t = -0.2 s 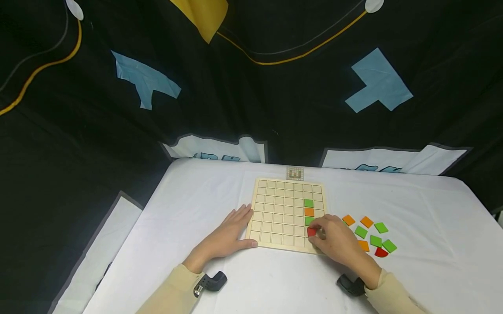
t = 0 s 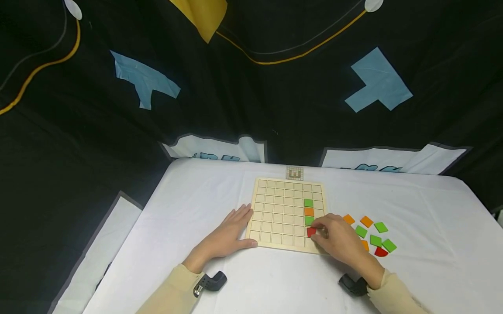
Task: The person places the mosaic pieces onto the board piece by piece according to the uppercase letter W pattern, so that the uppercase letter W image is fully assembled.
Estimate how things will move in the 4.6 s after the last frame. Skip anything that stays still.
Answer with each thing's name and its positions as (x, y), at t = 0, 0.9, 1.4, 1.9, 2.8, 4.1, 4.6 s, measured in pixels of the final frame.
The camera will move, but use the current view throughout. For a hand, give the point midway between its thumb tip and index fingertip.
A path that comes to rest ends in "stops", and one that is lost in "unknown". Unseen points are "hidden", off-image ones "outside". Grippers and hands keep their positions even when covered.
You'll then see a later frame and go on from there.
right hand: (305, 231) (303, 230) (314, 228) (334, 228) stops

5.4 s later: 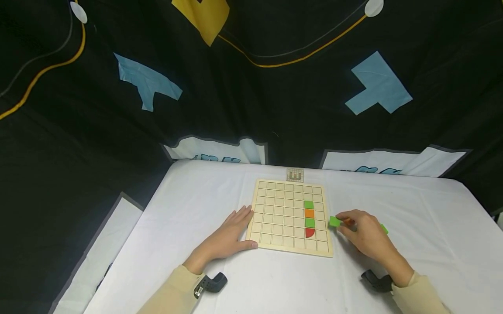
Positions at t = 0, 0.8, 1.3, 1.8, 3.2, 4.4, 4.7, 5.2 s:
green square tile: (335, 222) (317, 224) (307, 228) (303, 231) stops
right hand: (330, 222) (313, 224) (302, 228) (298, 230) (295, 232) (329, 224) (336, 222) (341, 220)

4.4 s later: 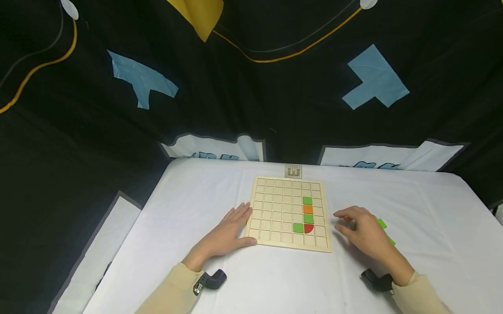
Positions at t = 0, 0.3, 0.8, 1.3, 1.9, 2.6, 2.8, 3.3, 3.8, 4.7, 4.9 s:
orange square tile: (347, 217) (347, 217) (347, 217) (347, 217) (347, 218) (345, 217) (342, 215) (336, 213) (326, 214) (302, 221) (299, 221)
right hand: (327, 220) (334, 217) (340, 215) (342, 216) (339, 219) (338, 218) (336, 216) (329, 214) (319, 215) (296, 221) (292, 222)

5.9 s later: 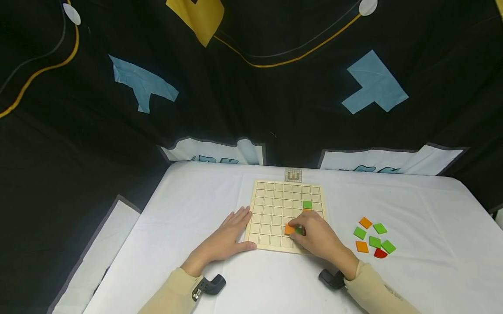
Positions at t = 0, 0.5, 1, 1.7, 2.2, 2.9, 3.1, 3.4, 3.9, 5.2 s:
green square tile: (360, 233) (360, 233) (360, 233) (360, 233) (360, 233) (360, 233) (360, 233) (360, 233) (359, 232) (342, 224)
right hand: (283, 229) (281, 230) (280, 231) (300, 225) (324, 227) (346, 235) (349, 236) (353, 233) (353, 233) (336, 223)

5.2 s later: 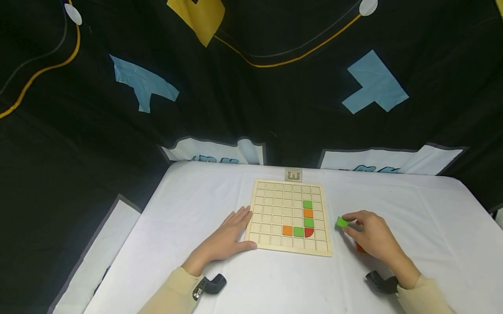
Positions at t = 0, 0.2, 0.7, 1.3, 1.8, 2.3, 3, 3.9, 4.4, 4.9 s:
green square tile: (342, 223) (336, 222) (323, 218) (309, 218) (300, 217) (294, 218) (288, 221) stops
right hand: (336, 223) (331, 221) (317, 219) (303, 218) (293, 217) (287, 218) (281, 219) (285, 216) (304, 216) (330, 218)

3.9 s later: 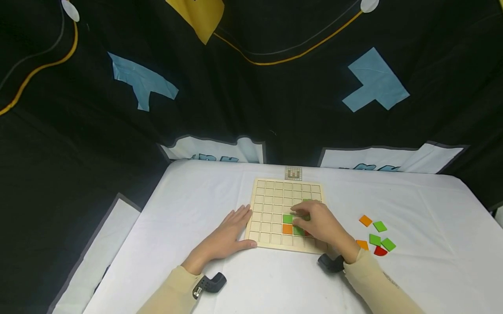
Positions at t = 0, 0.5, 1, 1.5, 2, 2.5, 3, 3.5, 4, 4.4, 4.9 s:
orange square tile: (365, 221) (365, 221) (365, 221) (365, 221) (366, 220) (365, 219) (365, 220) (362, 216) (347, 215) (333, 213) (319, 210)
right hand: (285, 215) (304, 215) (330, 216) (349, 216) (358, 220) (360, 221) (360, 221) (356, 219) (341, 215) (327, 214) (314, 210)

